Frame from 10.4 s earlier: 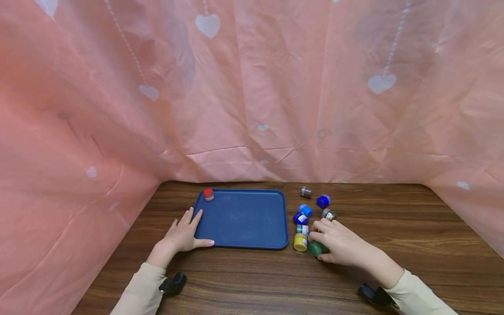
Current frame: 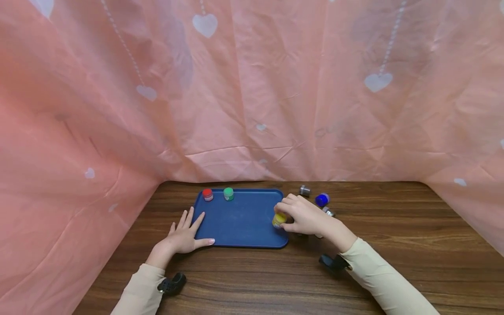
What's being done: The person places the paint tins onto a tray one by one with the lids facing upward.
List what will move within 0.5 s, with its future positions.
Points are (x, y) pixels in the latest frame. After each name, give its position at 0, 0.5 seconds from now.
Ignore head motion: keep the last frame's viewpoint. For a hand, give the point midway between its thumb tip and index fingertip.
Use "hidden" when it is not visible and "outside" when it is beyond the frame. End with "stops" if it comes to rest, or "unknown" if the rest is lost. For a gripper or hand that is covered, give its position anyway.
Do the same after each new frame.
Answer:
paint tin with yellow lid: (279, 219) (267, 205)
right hand: (282, 219) (271, 206)

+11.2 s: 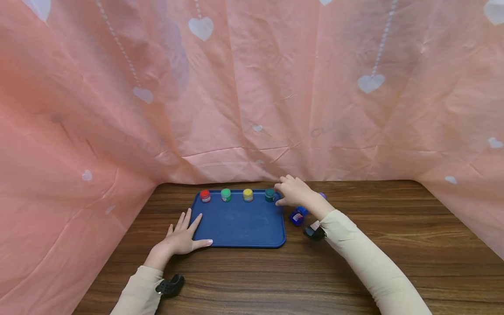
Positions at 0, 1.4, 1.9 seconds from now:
right hand: (281, 200) (299, 216) (299, 219)

